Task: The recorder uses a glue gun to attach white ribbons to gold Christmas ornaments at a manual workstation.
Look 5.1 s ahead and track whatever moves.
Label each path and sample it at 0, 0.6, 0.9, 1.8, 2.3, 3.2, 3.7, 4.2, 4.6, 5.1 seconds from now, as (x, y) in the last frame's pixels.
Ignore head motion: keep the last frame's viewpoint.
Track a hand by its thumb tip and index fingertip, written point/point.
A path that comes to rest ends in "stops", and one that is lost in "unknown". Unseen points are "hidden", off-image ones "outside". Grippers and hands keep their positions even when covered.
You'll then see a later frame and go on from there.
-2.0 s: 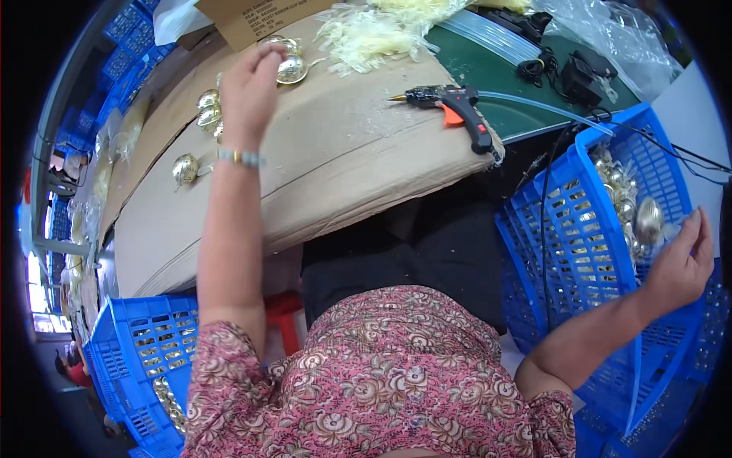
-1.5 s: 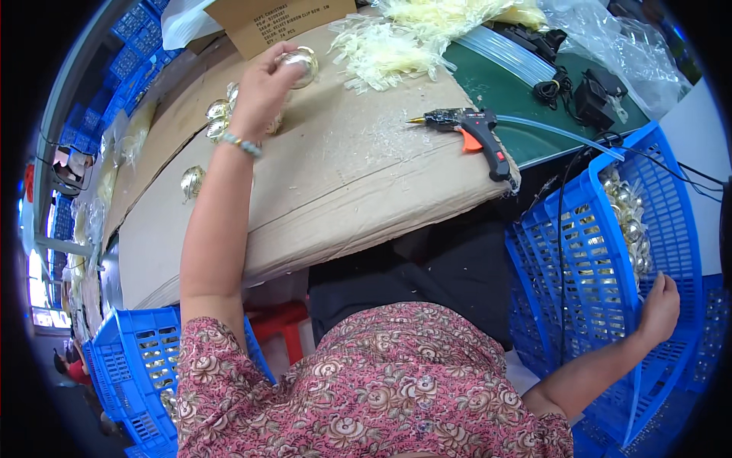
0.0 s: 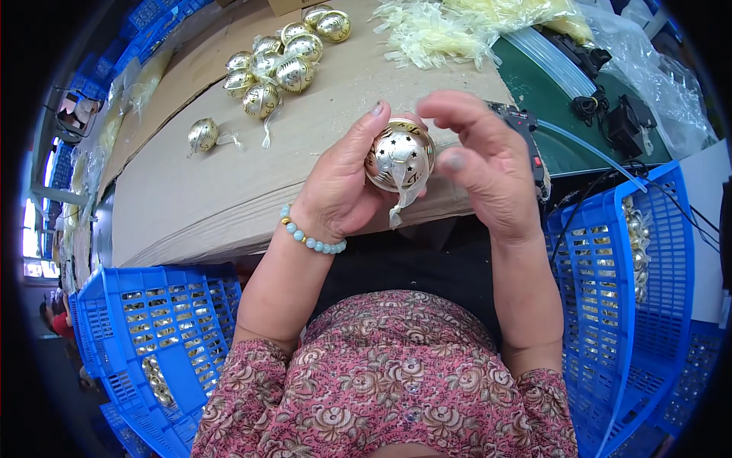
gold bell ornament: (399, 155) (419, 175) (421, 183) (357, 136) (358, 126) (355, 131) (359, 128) (343, 124) (321, 117) (319, 123)
black glue gun with orange trigger: (520, 126) (520, 126) (520, 126) (529, 110) (478, 122) (511, 108) (536, 116) stops
left hand: (367, 102)/(415, 123) (406, 124)/(440, 151) (410, 142)/(441, 155) (336, 104)/(366, 107) (336, 95)/(364, 104) (336, 102)/(355, 110) (338, 103)/(355, 107) (325, 107)/(348, 107) (302, 99)/(324, 99) (301, 105)/(328, 97)
right hand: (446, 157)/(436, 103) (435, 140)/(450, 123) (420, 138)/(435, 122) (540, 154)/(544, 132) (477, 164)/(472, 131) (511, 137)/(506, 122) (396, 131)/(395, 105) (360, 148)/(356, 137) (404, 130)/(396, 112) (424, 55)/(425, 49)

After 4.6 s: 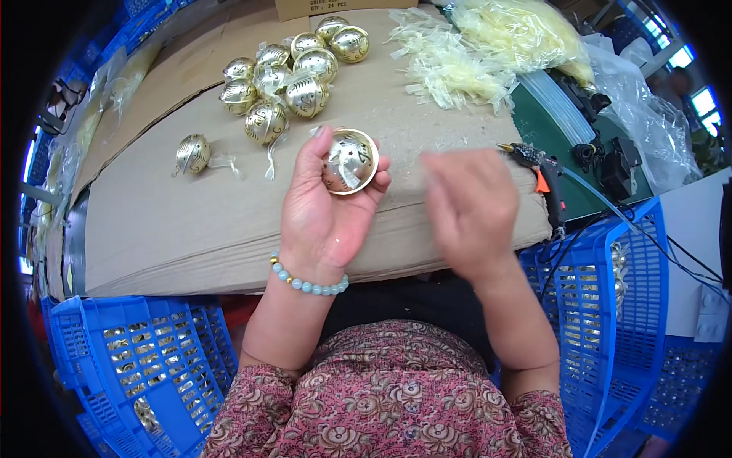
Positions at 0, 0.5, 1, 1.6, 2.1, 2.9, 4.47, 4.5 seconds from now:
gold bell ornament: (349, 161) (353, 171) (365, 196) (399, 203) (415, 206) (419, 206) (627, 282) (625, 283)
sheer white ribbon bow: hidden (443, 91) (429, 142) (450, 206) (485, 210) (438, 217) (633, 270) (633, 270)
left hand: (321, 131)/(345, 135) (321, 140)/(352, 135) (323, 170)/(371, 148) (380, 183)/(418, 171) (414, 187)/(434, 174) (429, 196)/(441, 178) (321, 93)/(307, 74) (321, 100)/(308, 78)
right hand: (433, 183)/(430, 164) (445, 93)/(446, 86) (456, 176)/(452, 169) (469, 215)/(471, 205) (498, 219)/(497, 211) (458, 212)/(463, 207) (647, 268)/(665, 270) (650, 270)/(666, 272)

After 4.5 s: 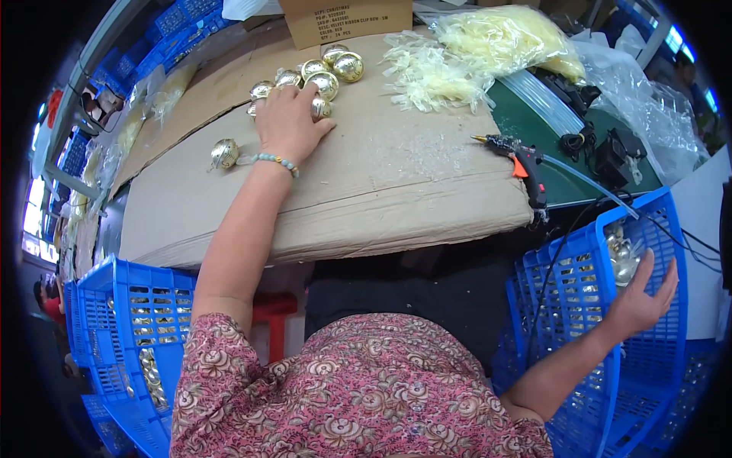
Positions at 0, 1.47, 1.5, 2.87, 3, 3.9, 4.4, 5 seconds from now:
gold bell ornament: (318, 106) (387, 148) (390, 149) (364, 126) (362, 124) (364, 125) (364, 123) (354, 122)
black glue gun with orange trigger: (522, 156) (522, 156) (522, 156) (526, 151) (535, 133) (436, 129) (485, 129) (484, 138)
left hand: (325, 113)/(314, 96) (391, 125)/(416, 136) (393, 127)/(418, 135) (358, 105)/(374, 109) (355, 103)/(371, 108) (359, 104)/(373, 108) (357, 103)/(371, 108) (347, 107)/(358, 109)
right hand: (650, 250)/(670, 252) (417, 136)/(421, 128) (417, 134)/(423, 126) (535, 163)/(542, 163) (546, 159)/(545, 151) (436, 155)/(435, 144) (496, 145)/(506, 151) (372, 142)/(363, 127)

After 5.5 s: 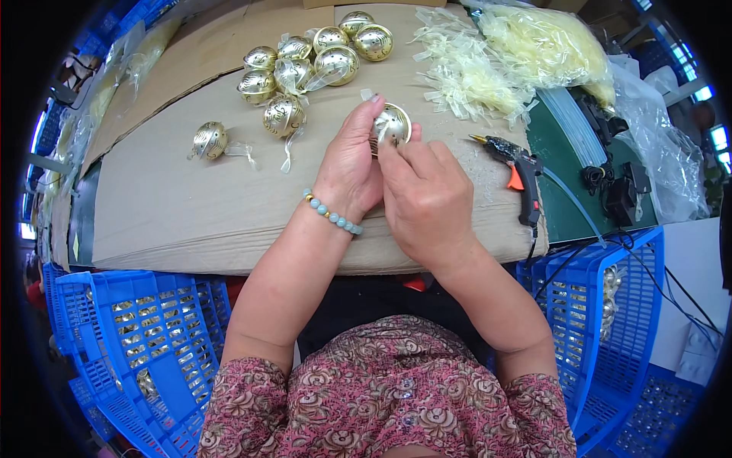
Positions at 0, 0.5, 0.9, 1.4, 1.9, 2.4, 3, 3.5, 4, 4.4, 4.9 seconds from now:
gold bell ornament: (388, 129) (372, 127) (398, 158) (400, 155) (395, 144) (399, 141) (396, 142) (393, 147) (418, 198) (435, 210) (630, 315)
sheer white ribbon bow: hidden (441, 84) (458, 148) (435, 147) (388, 196) (402, 139) (396, 140) (391, 148) (405, 199) (429, 212) (627, 317)
left hand: (373, 99)/(390, 110) (358, 95)/(373, 101) (386, 130)/(421, 122) (393, 126)/(413, 123) (374, 101)/(403, 112) (388, 114)/(407, 106) (385, 111)/(404, 112) (373, 109)/(400, 115) (417, 149)/(453, 178) (438, 165)/(458, 187) (376, 39)/(369, 23)
right hand: (397, 170)/(391, 154) (444, 87)/(445, 82) (474, 119)/(459, 122) (435, 158)/(435, 146) (419, 189)/(409, 189) (427, 142)/(427, 141) (424, 135)/(428, 143) (415, 137)/(419, 151) (464, 174)/(451, 151) (469, 199)/(472, 193) (650, 312)/(645, 314)

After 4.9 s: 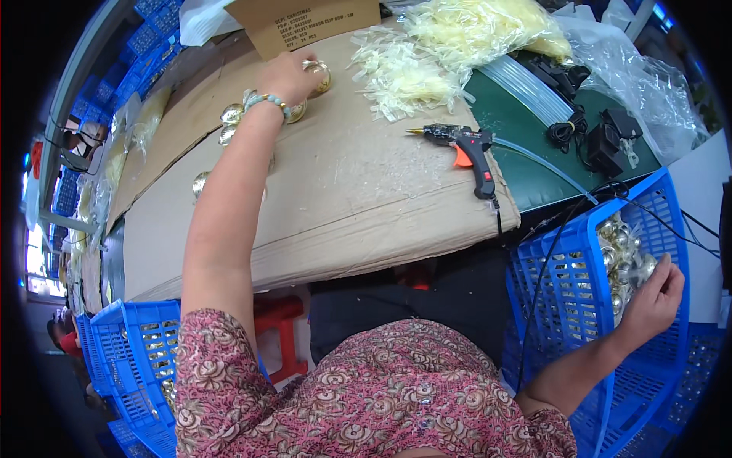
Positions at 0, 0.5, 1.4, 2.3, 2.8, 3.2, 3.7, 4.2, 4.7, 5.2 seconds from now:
gold bell ornament: (316, 78) (359, 88) (375, 145) (372, 153) (357, 136) (356, 137) (356, 138) (354, 137) (337, 134) (326, 131)
black glue gun with orange trigger: (467, 141) (467, 141) (467, 141) (467, 141) (481, 129) (444, 138) (417, 132) (476, 121) (481, 117) (481, 117)
left hand: (319, 73)/(312, 61) (345, 78)/(366, 80) (361, 115)/(395, 126) (371, 129)/(388, 126) (344, 112)/(356, 111) (341, 112)/(353, 111) (341, 113)/(353, 111) (342, 113)/(352, 111) (324, 109)/(335, 109) (312, 106)/(324, 104)
right hand: (665, 258)/(662, 264) (520, 187)/(529, 140) (391, 118)/(388, 110) (450, 120)/(456, 120) (482, 156)/(492, 162) (451, 167)/(440, 154) (421, 165)/(417, 156) (484, 146)/(475, 144) (406, 117)/(409, 114) (395, 114)/(400, 111)

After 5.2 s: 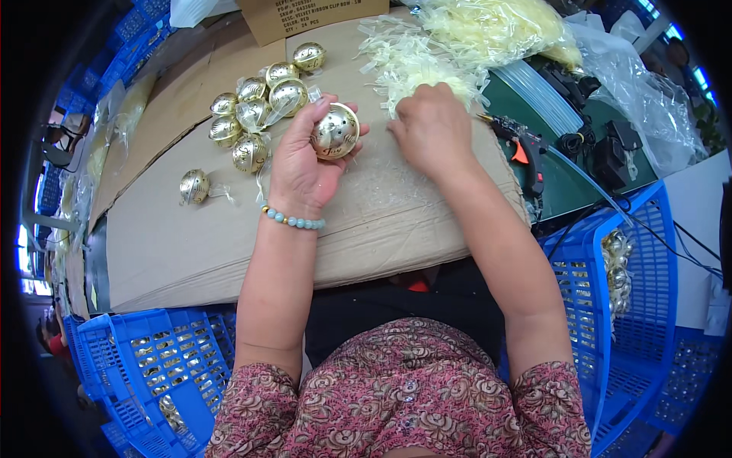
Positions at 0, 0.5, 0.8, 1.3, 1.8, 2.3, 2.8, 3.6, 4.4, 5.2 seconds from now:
gold bell ornament: (334, 131) (363, 158) (378, 170) (374, 163) (371, 162) (373, 140) (370, 131) (378, 142) (380, 150) (401, 170)
sheer white ribbon bow: (396, 112) (443, 143) (429, 147) (417, 154) (442, 141) (382, 152) (383, 127) (383, 137) (383, 151) (427, 171)
left hand: (321, 102)/(332, 100) (350, 126)/(383, 123) (371, 148)/(400, 146) (369, 136)/(394, 136) (368, 136)/(392, 133) (335, 96)/(384, 111) (361, 110)/(375, 99) (364, 124)/(388, 109) (361, 122)/(392, 119) (398, 142)/(421, 144)
right hand: (407, 114)/(412, 112) (469, 140)/(469, 147) (454, 157)/(453, 159) (478, 164)/(457, 130) (445, 144)/(441, 144) (395, 148)/(393, 141) (396, 130)/(396, 129) (405, 137)/(405, 132) (409, 122)/(401, 124) (451, 143)/(458, 138)

